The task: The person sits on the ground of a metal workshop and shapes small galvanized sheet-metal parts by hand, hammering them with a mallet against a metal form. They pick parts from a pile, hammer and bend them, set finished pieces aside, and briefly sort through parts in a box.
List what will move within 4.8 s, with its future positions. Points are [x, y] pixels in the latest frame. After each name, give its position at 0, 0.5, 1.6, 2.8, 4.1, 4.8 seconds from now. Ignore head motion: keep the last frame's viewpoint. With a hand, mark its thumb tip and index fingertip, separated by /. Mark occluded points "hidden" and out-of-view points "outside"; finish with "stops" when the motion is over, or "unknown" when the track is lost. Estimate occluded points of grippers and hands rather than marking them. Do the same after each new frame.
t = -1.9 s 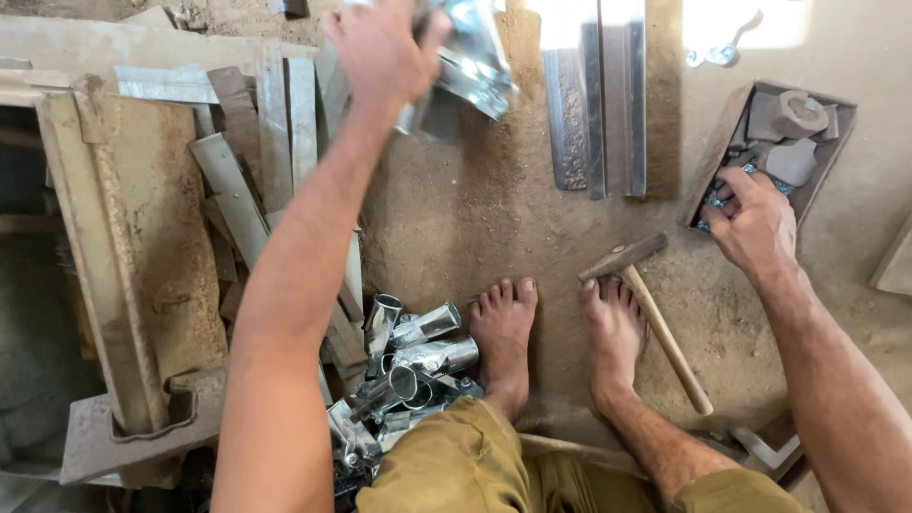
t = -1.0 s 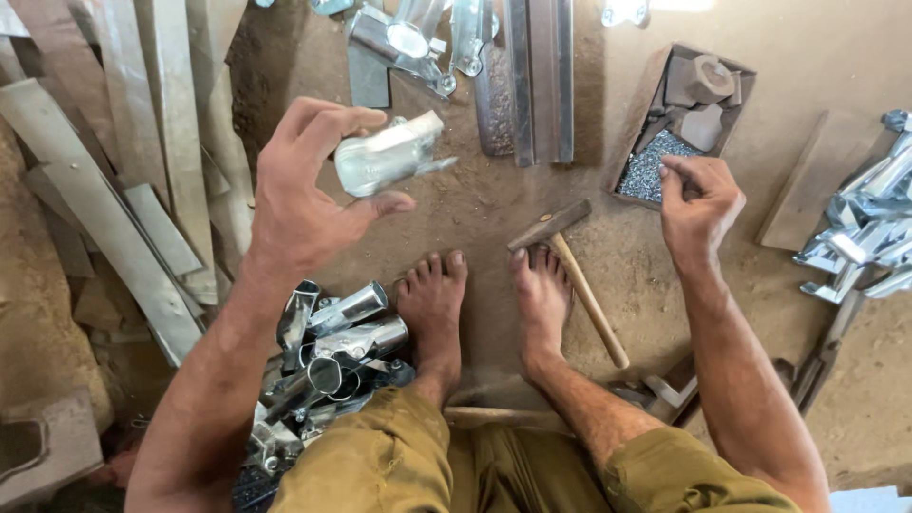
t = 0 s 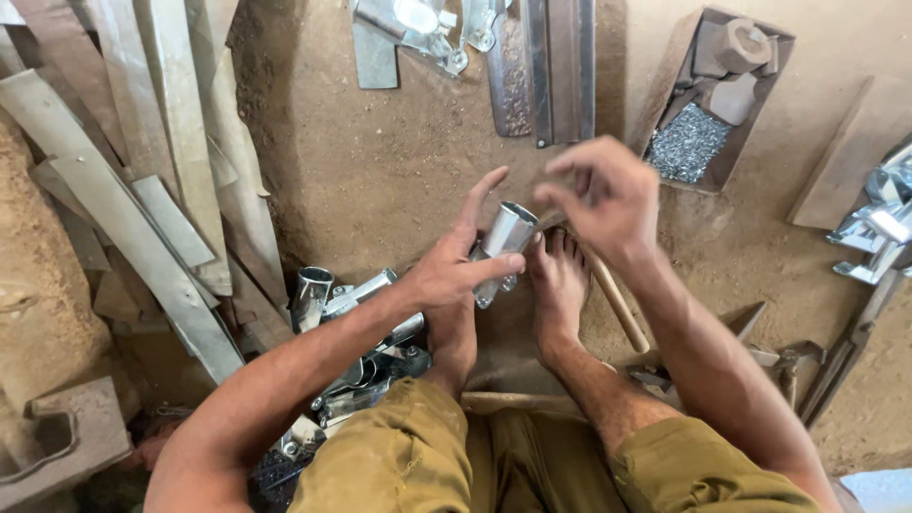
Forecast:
wooden-handled hammer: [603, 278] [603, 278] [603, 278] [629, 216] [712, 266] [606, 277]
galvanized tubular bracket: [503, 248] [516, 278] [516, 248] [513, 173] [521, 162] [496, 195]
left hand: [515, 265]/[502, 178] [482, 225]/[528, 220] [524, 253]/[522, 192] [523, 179]/[520, 117] [536, 168]/[535, 105] [492, 222]/[490, 169]
right hand: [538, 189]/[545, 171] [535, 271]/[540, 259] [539, 246]/[549, 215] [539, 249]/[541, 243] [567, 244]/[575, 240] [663, 158]/[680, 148]

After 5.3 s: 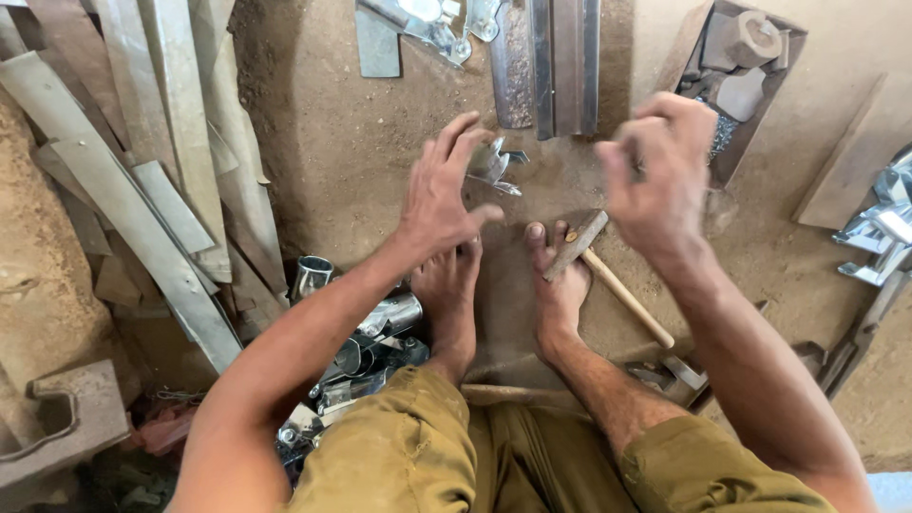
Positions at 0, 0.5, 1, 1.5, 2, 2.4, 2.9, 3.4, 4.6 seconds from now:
wooden-handled hammer: [604, 275] [604, 275] [604, 275] [577, 254] [629, 260] [656, 203] [649, 222] [631, 180] [672, 219]
galvanized tubular bracket: [492, 167] [508, 206] [496, 203] [501, 199] [493, 142] [502, 146] [500, 145] [502, 141] [504, 134]
left hand: [498, 209]/[490, 139] [508, 204]/[528, 167] [499, 200]/[530, 169] [518, 212]/[525, 166] [501, 150]/[501, 124] [509, 156]/[508, 129] [507, 150]/[507, 127] [506, 150]/[507, 128] [508, 143]/[511, 119]
right hand: [610, 142]/[627, 153] [544, 192]/[555, 177] [516, 181]/[520, 162] [571, 235]/[585, 207] [644, 306]/[651, 287] [661, 258]/[671, 237] [640, 237]/[658, 192] [641, 241]/[652, 208] [579, 223]/[590, 215]

